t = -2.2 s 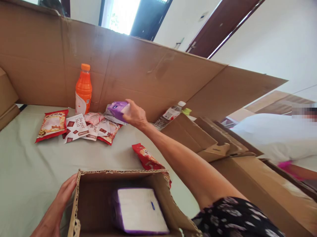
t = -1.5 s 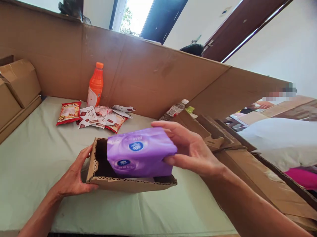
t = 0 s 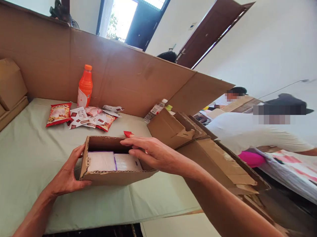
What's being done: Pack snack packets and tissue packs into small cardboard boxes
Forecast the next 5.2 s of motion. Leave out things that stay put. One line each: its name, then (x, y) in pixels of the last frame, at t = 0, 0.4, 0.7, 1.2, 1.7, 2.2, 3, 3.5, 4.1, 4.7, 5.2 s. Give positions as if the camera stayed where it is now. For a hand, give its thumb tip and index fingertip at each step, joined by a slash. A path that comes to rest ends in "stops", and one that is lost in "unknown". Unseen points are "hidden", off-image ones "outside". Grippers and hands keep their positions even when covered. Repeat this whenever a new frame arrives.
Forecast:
small plain cardboard box: (116, 165) (110, 165) (111, 165) (118, 168) (116, 165) (114, 166) (112, 166) (110, 169) (27, 170) (18, 117) (30, 102)
left hand: (93, 182)/(87, 144) (81, 178)/(77, 143) (77, 181)/(72, 152) (80, 172)/(78, 155) (81, 185)/(85, 183) (84, 173)/(84, 166) (86, 167)/(91, 156) (83, 183)/(90, 160) (9, 215)/(5, 190) (21, 130)/(16, 122) (33, 108)/(29, 102)
right hand: (129, 150)/(117, 145) (133, 148)/(120, 146) (131, 151)/(117, 147) (138, 150)/(122, 143) (137, 148)/(129, 147) (132, 154)/(123, 154) (134, 166)/(125, 158) (132, 182)/(132, 159) (65, 146)/(55, 128) (35, 145)/(32, 126) (38, 144)/(31, 137)

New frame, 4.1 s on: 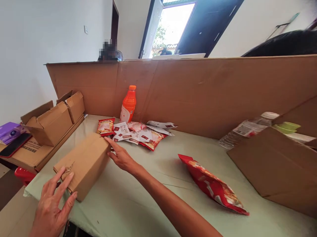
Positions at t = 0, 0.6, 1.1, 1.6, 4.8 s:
small plain cardboard box: (84, 165) (81, 127) (87, 116) (88, 113) hidden
left hand: (74, 192)/(74, 173) (82, 135)/(80, 129) (89, 120)/(87, 115) (90, 123)/(86, 112) unknown
right hand: (109, 154)/(103, 137) (87, 147)/(87, 133) (89, 148)/(85, 141) (89, 146)/(84, 143) outside/(302, 151)

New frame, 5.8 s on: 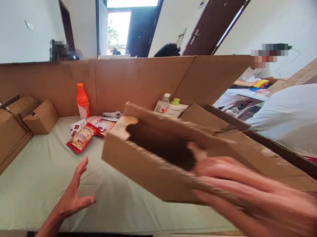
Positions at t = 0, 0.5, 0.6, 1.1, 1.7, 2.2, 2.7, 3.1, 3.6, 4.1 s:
small cardboard box with barcode: (163, 158) (100, 169) (101, 166) (91, 175) (91, 174) (95, 179) (101, 182) (93, 179) (93, 183) (94, 182)
red snack packet: (141, 146) (141, 146) (141, 146) (141, 146) (143, 148) (109, 131) (104, 160) (102, 177) (88, 176) (107, 165)
left hand: (93, 198)/(86, 161) (78, 190)/(73, 153) (82, 183)/(77, 149) (72, 187)/(65, 156) (48, 196)/(49, 159) (82, 203)/(83, 191) (78, 193)/(75, 192) (68, 194)/(74, 189) (66, 196)/(72, 175) (71, 198)/(68, 171)
right hand: (196, 190)/(190, 190) (125, 187)/(121, 188) (126, 186)/(121, 186) (148, 160)/(142, 149) (150, 151)/(149, 149) (129, 150)/(129, 145) (125, 167)/(122, 164) (117, 171)/(112, 175) (101, 171)/(99, 173) (117, 161)/(116, 160)

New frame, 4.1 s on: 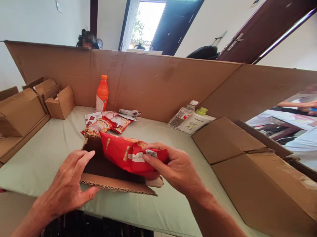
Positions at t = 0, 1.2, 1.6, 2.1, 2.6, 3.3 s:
red snack packet: (131, 155) (104, 168) (107, 169) (114, 169) stops
left hand: (92, 179)/(94, 153) (94, 180)/(96, 153) (84, 180)/(100, 166) (83, 181)/(101, 170) stops
right hand: (143, 154)/(141, 153) (120, 175)/(113, 177) (122, 169)/(114, 168) (127, 161)/(120, 166) (115, 141)/(112, 142) (118, 141)/(113, 140)

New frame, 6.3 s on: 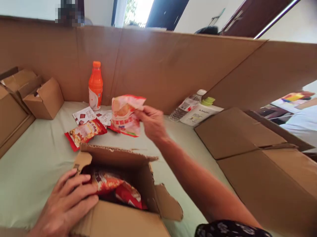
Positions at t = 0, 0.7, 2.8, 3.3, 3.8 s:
small cardboard box with barcode: (121, 194) (118, 204) (107, 184) (115, 188) (105, 212)
pink snack packet: (126, 115) (117, 185) hidden hidden hidden
right hand: (133, 111)/(131, 116) (135, 175)/(133, 185) (145, 179)/(145, 150) (141, 204)/(139, 171) (142, 223)/(134, 188)

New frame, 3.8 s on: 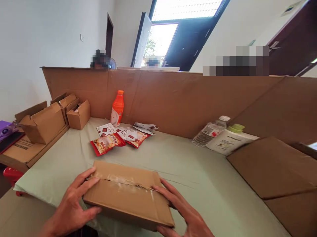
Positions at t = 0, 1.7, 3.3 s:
small cardboard box with barcode: (128, 194) (64, 127) (64, 127)
left hand: (93, 201)/(101, 177) (97, 155)/(95, 139) (112, 134)/(110, 130)
right hand: (160, 222)/(153, 188) (79, 168)/(74, 160) unknown

